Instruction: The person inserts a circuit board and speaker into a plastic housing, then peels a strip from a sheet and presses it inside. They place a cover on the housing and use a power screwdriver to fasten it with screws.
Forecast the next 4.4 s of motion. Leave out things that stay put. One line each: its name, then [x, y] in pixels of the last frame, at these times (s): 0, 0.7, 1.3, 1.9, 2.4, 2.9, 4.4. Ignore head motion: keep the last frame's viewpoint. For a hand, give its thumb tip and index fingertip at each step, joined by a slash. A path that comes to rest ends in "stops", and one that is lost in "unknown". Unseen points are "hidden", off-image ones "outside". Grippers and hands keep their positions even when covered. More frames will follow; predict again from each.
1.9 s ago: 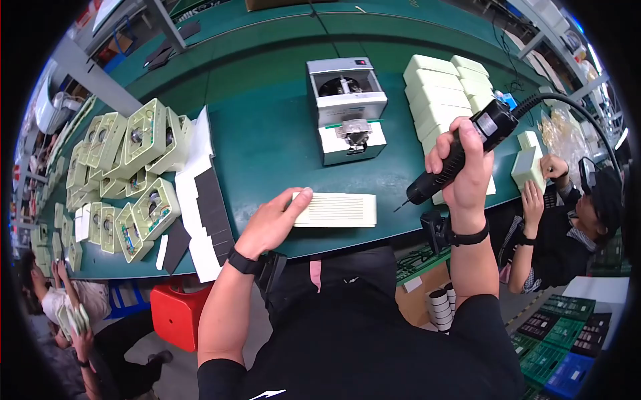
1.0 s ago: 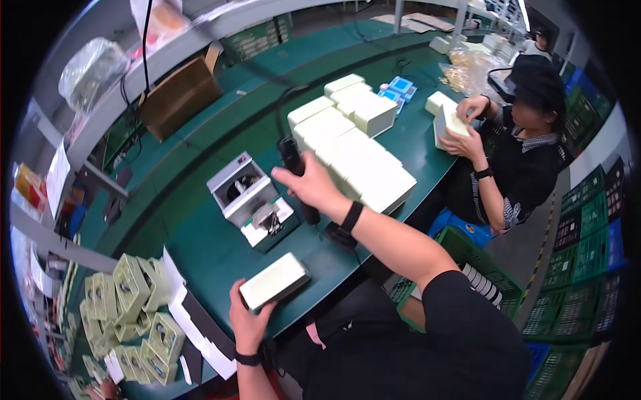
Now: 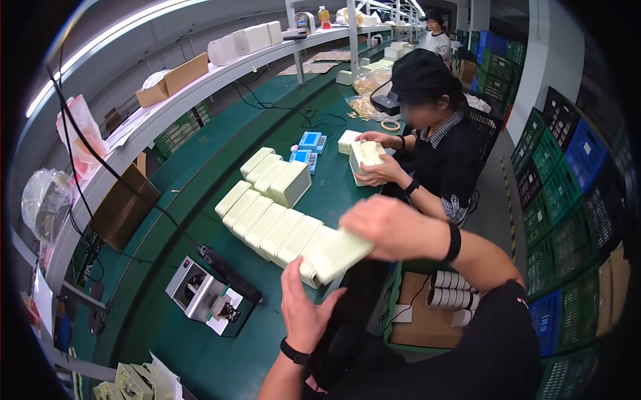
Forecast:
closed pale green housing: [340, 252] [302, 194] [297, 188] stops
group of three closed pale green housings: [303, 243] [303, 243] [301, 243] [328, 225] [327, 204] stops
left hand: [339, 291]/[305, 265] [293, 276]/[265, 248] [289, 250]/[267, 232] [331, 238]/[313, 219] [345, 242]/[327, 233] [334, 233]/[309, 218] [304, 348]/[277, 333]
right hand: [361, 252]/[347, 225] [316, 197]/[304, 175] [326, 265]/[338, 248] [350, 250]/[361, 234] [355, 209]/[368, 201] [349, 215]/[365, 204] [242, 161]/[258, 133]

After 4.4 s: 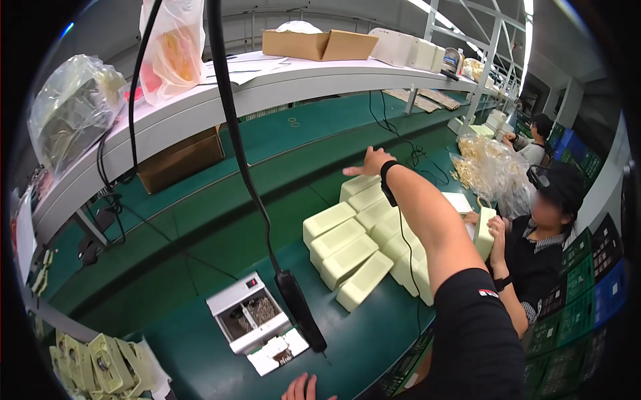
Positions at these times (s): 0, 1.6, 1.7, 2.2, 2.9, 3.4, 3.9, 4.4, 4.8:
closed pale green housing: [365, 280] [385, 291] [386, 289] [383, 281] stops
right hand: [345, 172]/[371, 150] [369, 315]/[399, 284] [366, 313]/[396, 282] [362, 302]/[385, 284] [371, 292]/[380, 285] [330, 380]/[335, 372] [305, 392]/[314, 391] [302, 394]/[310, 394] [304, 397]/[311, 397]

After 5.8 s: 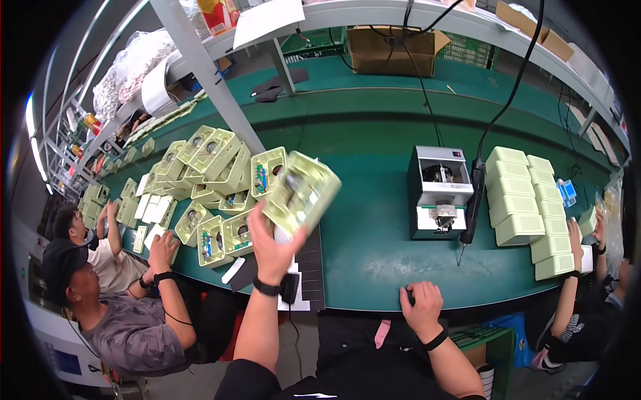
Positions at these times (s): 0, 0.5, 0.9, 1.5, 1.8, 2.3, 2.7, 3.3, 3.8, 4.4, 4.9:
open housing with speaker and circuit board: [301, 194] [349, 258] [349, 258] [349, 258] [349, 258] [349, 258] [349, 258] [351, 257] [387, 263] stops
thin black adhesive strip: hidden hidden hidden hidden hidden hidden [316, 295] [390, 252] [405, 263] [391, 266] [389, 265]
left hand: [306, 230]/[266, 203] [324, 297]/[300, 275] [313, 315]/[318, 315] [320, 308]/[325, 305] [323, 305]/[330, 301] [318, 305]/[326, 303] [307, 301]/[320, 302] [325, 269]/[314, 252] [381, 285]/[375, 262] [383, 271]/[383, 267] [383, 270]/[384, 265]
right hand: [405, 291]/[412, 293] [408, 295]/[414, 295] [337, 311]/[338, 305] [327, 301]/[327, 296] [328, 302]/[330, 297] [326, 309]/[326, 301] [328, 312]/[324, 303] [374, 286]/[392, 259] [406, 280]/[417, 248] [395, 271]/[398, 245] [395, 267]/[397, 262]

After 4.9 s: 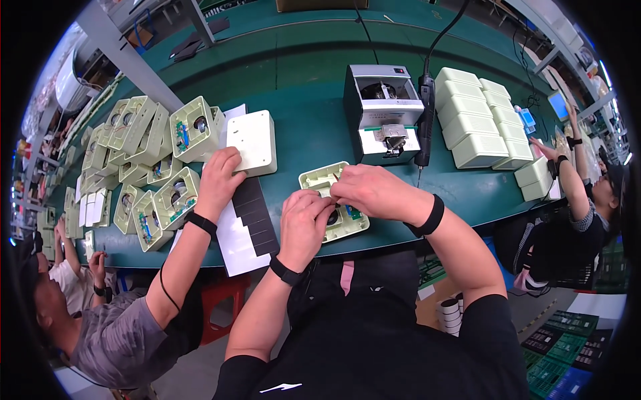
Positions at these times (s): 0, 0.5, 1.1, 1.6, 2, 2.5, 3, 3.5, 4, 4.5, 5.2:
open housing with speaker and circuit board: [334, 202] [334, 201] [333, 201] [332, 201] [332, 202] [334, 202] [333, 202] [332, 200] [334, 203] [335, 201] [336, 238]
open housing with speaker and circuit board: [193, 129] [193, 129] [193, 129] [193, 129] [193, 129] [193, 129] [193, 129] [193, 129] [192, 126] [209, 129] [331, 195]
left hand: [330, 208]/[330, 202] [334, 213]/[332, 207] [331, 209]/[328, 207] [330, 206]/[328, 202] [328, 202]/[329, 198] [332, 205]/[331, 202] [333, 212]/[332, 207] [334, 212]/[332, 210] [222, 150]/[207, 133] [227, 163]/[224, 160] [333, 253]/[324, 244]
right hand: [343, 202]/[344, 196] [342, 204]/[344, 198] [343, 210]/[345, 205] [344, 206]/[345, 201] [340, 204]/[341, 198] [341, 203]/[343, 196] [345, 209]/[346, 205] [346, 208]/[347, 206] [358, 209]/[357, 201] [371, 214]/[371, 206] [375, 207]/[375, 197]

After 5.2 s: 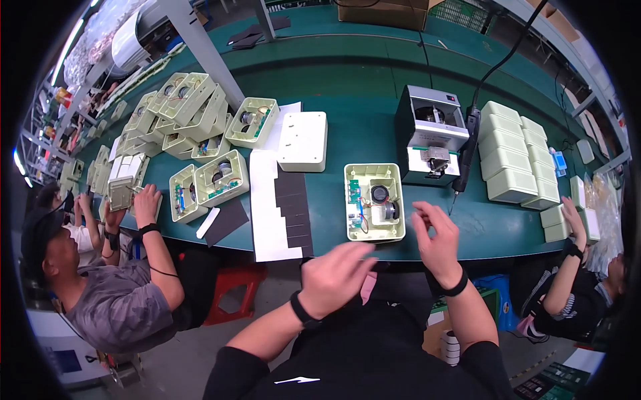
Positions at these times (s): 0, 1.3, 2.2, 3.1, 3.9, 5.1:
thin black adhesive strip: hidden hidden [301, 244] [304, 248] [384, 164] [368, 195]
left hand: [366, 256]/[361, 246] [288, 252]/[303, 253] [299, 251]/[303, 244] [286, 246]/[299, 249] [362, 204]/[368, 191] [363, 201]/[362, 195]
right hand: [413, 221]/[414, 211] [313, 254]/[315, 251] [308, 251]/[305, 241] [311, 266]/[309, 262] [380, 210]/[390, 169] [375, 193]/[375, 186]

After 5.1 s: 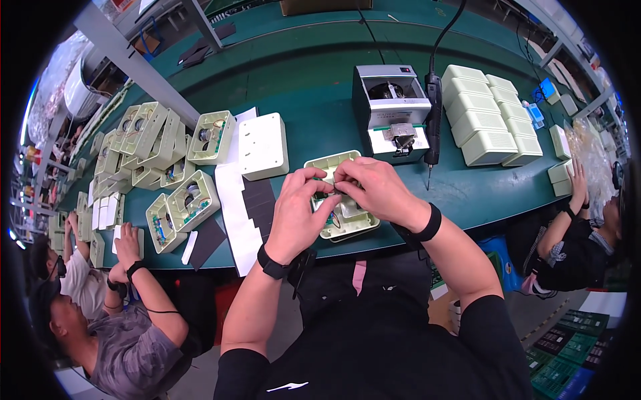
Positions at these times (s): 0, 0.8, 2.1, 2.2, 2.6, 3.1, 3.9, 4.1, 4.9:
thin black adhesive strip: [334, 189] [334, 185] [335, 189] [336, 191] [336, 194] [337, 202] [333, 193] [333, 191] hidden
left hand: [329, 196]/[327, 191] [327, 190]/[323, 184] [329, 195]/[328, 190] [329, 198]/[328, 191] [328, 200]/[327, 192] [329, 208]/[329, 202] [326, 196]/[325, 192] [327, 196]/[327, 188] [315, 233]/[293, 196]
right hand: [340, 186]/[339, 179] [342, 189]/[341, 183] [342, 189]/[344, 183] [343, 192]/[344, 187] [344, 195]/[345, 190] [347, 204]/[348, 199] [341, 191]/[339, 185] [341, 188]/[338, 179] [349, 211]/[348, 187]

